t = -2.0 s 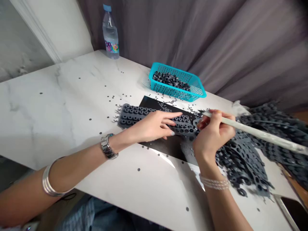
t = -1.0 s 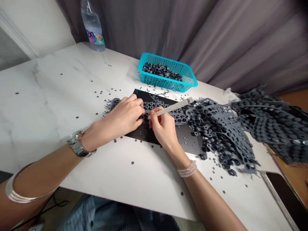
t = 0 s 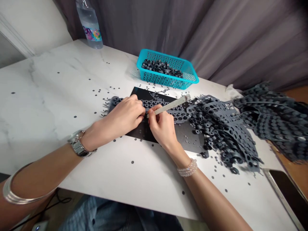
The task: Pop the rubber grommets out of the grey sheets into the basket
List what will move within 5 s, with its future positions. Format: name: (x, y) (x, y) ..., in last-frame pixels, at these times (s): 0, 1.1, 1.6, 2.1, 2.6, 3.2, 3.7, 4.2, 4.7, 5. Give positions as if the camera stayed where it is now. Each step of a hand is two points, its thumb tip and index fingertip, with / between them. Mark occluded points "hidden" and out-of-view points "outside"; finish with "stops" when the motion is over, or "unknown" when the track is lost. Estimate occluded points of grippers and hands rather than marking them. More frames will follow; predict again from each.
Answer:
grey rubber grommet sheet: (150, 108) (151, 109) (148, 110) (149, 112) (146, 108) (147, 110) (147, 109) (146, 114) stops
long white flat tool: (169, 106) (157, 130) (173, 127) (203, 115) (175, 116) (166, 110) (166, 109) (162, 108) (176, 108) (213, 108)
black rubber grommet: hidden hidden hidden hidden hidden hidden hidden (135, 106) (133, 95) (136, 97)
left hand: (143, 114)/(142, 119) (146, 111)/(147, 113) (141, 118)/(145, 114) (136, 117)/(139, 114) (136, 119)/(140, 120) (137, 119)/(139, 124) (137, 117)/(138, 126) (134, 103)/(136, 104) (135, 96)/(134, 96) (141, 97)/(138, 99)
right hand: (151, 110)/(150, 117) (147, 115)/(153, 115) (158, 112)/(165, 116) (198, 97)/(200, 100) (149, 110)/(150, 115) (144, 111)/(147, 118) (143, 111)/(146, 118) (142, 113)/(144, 119) (154, 103)/(155, 113) (199, 89)/(184, 95)

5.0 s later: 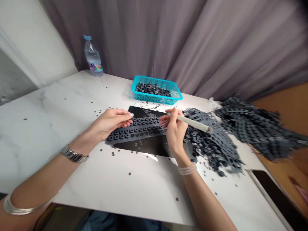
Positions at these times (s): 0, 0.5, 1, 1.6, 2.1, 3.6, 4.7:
grey rubber grommet sheet: (143, 128) (143, 128) (141, 128) (136, 129) (137, 129) (146, 123) (146, 125)
long white flat tool: (190, 122) (253, 138) (204, 197) (178, 159) (180, 148) (160, 123) (160, 122)
black rubber grommet: hidden hidden hidden hidden hidden (139, 133) (128, 119)
left hand: (136, 117)/(134, 118) (168, 122)/(168, 106) (118, 129)/(116, 116) (110, 123)/(116, 113) (106, 125)/(114, 116) (136, 134)/(137, 136) (128, 119)/(128, 119)
right hand: (177, 109)/(169, 113) (254, 120)/(234, 115) (195, 178)/(186, 170) (179, 146)/(174, 144) (174, 136)/(172, 127) (145, 126)/(144, 135) (145, 125)/(144, 131)

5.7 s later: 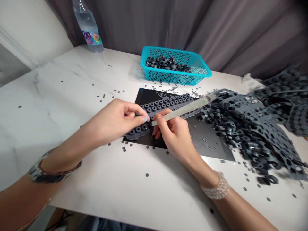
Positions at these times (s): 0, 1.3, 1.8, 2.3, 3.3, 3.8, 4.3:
grey rubber grommet sheet: hidden (160, 110) (160, 110) (160, 110) (159, 110) (159, 110) (153, 111)
long white flat tool: (183, 110) (192, 108) (201, 103) (202, 107) (174, 115) (173, 115) (175, 113)
black rubber grommet: hidden hidden hidden hidden (142, 126) (143, 127) (133, 106)
right hand: (156, 114)/(154, 125) (164, 108)/(160, 118) (171, 103)/(169, 111) (178, 102)/(173, 112) (148, 119)/(146, 132) (145, 122)/(146, 134) (148, 118)/(147, 130)

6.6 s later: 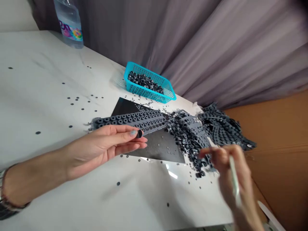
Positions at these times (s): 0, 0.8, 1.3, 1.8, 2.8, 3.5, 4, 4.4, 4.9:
black rubber grommet: (140, 133) (141, 143) stops
left hand: (136, 131)/(140, 132) (141, 137)/(145, 138) (140, 137)/(144, 138) (138, 137)/(143, 139) (140, 137)/(143, 138) (139, 137)/(142, 139) stops

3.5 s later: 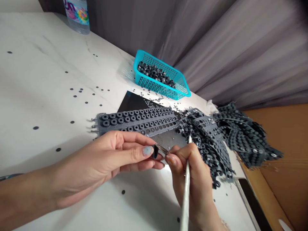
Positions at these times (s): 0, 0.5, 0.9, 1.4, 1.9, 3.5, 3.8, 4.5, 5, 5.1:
grey rubber grommet sheet: (138, 121) (138, 121) (138, 121) (138, 121) (138, 121) (145, 120) (153, 121) (151, 121) (153, 120) (153, 120)
long white flat tool: (186, 187) (188, 187) (186, 188) (185, 188) (193, 189) hidden outside (165, 129) stops
small pink-handled snips: (165, 152) (167, 149) (165, 151) (164, 152) (172, 146) hidden (269, 198) (269, 198) hidden hidden
left hand: (154, 145)/(155, 144) (153, 144)/(155, 146) (153, 143)/(154, 144) (152, 144)/(153, 145) (151, 146)/(154, 146) (149, 125)/(145, 109) (162, 122)/(157, 113) (129, 144)/(130, 139) (128, 138)/(126, 139) (128, 139)/(126, 140)
right hand: (165, 155)/(178, 170) (168, 153)/(179, 168) (165, 154)/(178, 169) (165, 155)/(176, 170) (173, 149)/(184, 164) unknown

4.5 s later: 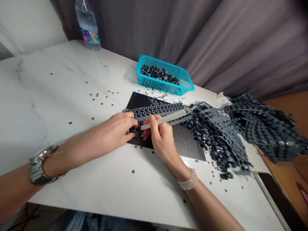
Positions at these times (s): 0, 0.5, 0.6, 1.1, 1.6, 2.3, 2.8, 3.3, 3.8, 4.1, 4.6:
long white flat tool: (165, 119) (167, 119) (166, 119) (163, 118) (184, 116) (166, 117) (160, 116) (158, 115) (189, 115) (178, 118) (171, 121)
black rubber grommet: (135, 130) (137, 129) (137, 129) (131, 118) (129, 103) hidden hidden hidden hidden hidden hidden
black rubber grommet: hidden hidden hidden hidden hidden (135, 123) (134, 124) (129, 118) (131, 108) (117, 117) hidden
left hand: (136, 133)/(137, 131) (135, 129)/(134, 131) (135, 129)/(134, 131) (131, 115)/(132, 115) (127, 102)/(129, 101) (131, 124)/(135, 121) (133, 125)/(135, 127) (128, 116)/(129, 118) (127, 110)/(131, 107) (131, 109)/(129, 109) (138, 126)/(142, 121)
right hand: (150, 116)/(144, 126) (148, 117)/(145, 130) (148, 116)/(144, 128) (147, 117)/(144, 128) (168, 108)/(159, 118) (148, 112)/(143, 124) (143, 114)/(140, 124) (143, 114)/(141, 124) (175, 104)/(163, 112) (161, 110)/(156, 115) (152, 117)/(149, 124)

